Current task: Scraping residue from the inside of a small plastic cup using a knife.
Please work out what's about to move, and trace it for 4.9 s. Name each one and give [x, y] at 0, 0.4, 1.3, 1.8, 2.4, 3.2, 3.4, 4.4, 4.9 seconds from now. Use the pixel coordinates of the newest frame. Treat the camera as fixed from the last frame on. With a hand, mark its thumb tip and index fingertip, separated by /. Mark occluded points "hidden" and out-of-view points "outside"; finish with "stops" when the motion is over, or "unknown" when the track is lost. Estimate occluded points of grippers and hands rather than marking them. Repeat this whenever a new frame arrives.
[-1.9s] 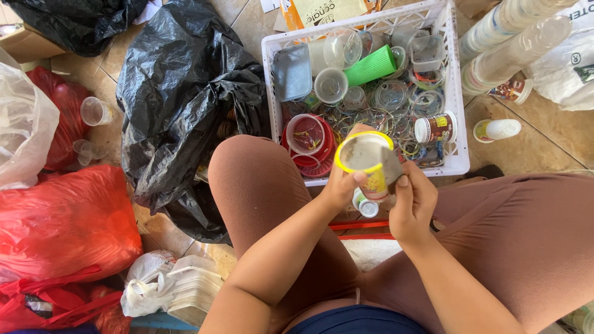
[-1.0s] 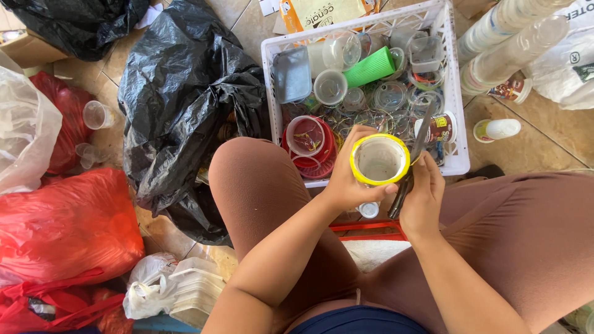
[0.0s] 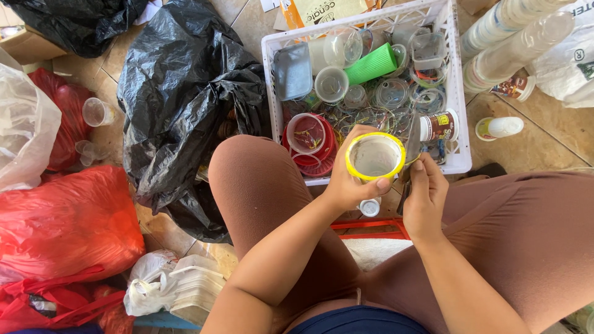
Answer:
yellow-rimmed plastic cup: [376, 158] [372, 158] [377, 156] [389, 164] [371, 150] [384, 155] [377, 150] [386, 154] [370, 145]
dark-handled knife: [410, 158] [407, 156] [414, 156] [428, 156] [404, 156] [420, 154] [407, 156] [422, 152] [403, 152]
left hand: [390, 185]/[382, 138] [385, 180]/[378, 135] [391, 182]/[382, 137] [404, 191]/[392, 144] [392, 171]/[371, 128] [396, 179]/[380, 130] [390, 171]/[369, 125] [394, 175]/[377, 131] [382, 163]/[359, 124]
right hand: [419, 161]/[400, 177] [415, 161]/[399, 182] [421, 160]/[402, 177] [435, 156]/[419, 173] [412, 163]/[395, 180] [427, 157]/[408, 173] [416, 161]/[397, 180] [428, 153]/[408, 165] [411, 158]/[393, 179]

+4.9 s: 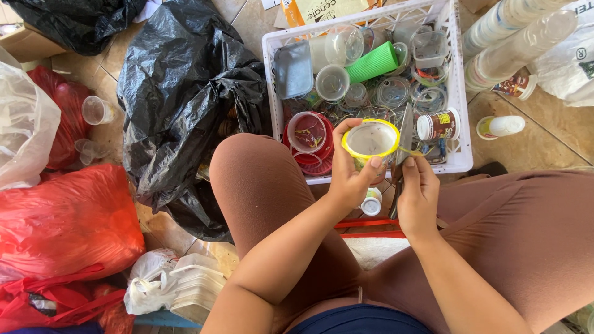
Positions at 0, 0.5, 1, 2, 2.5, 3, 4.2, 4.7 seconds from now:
yellow-rimmed plastic cup: [371, 145] [386, 154] [383, 152] [380, 148] stops
dark-handled knife: [404, 151] [424, 151] [419, 152] [414, 149] [409, 153] stops
left hand: [383, 162]/[360, 124] [397, 176]/[373, 131] [395, 172]/[373, 131] [391, 167]/[369, 130] [389, 167]/[366, 131] [389, 161]/[363, 129] [386, 156]/[365, 135] [375, 151]/[361, 131]
right hand: [412, 157]/[394, 178] [429, 156]/[410, 171] [423, 157]/[405, 169] [421, 153]/[403, 168] [413, 158]/[397, 176] [413, 157]/[395, 174] [415, 155]/[396, 172] [416, 157]/[398, 177]

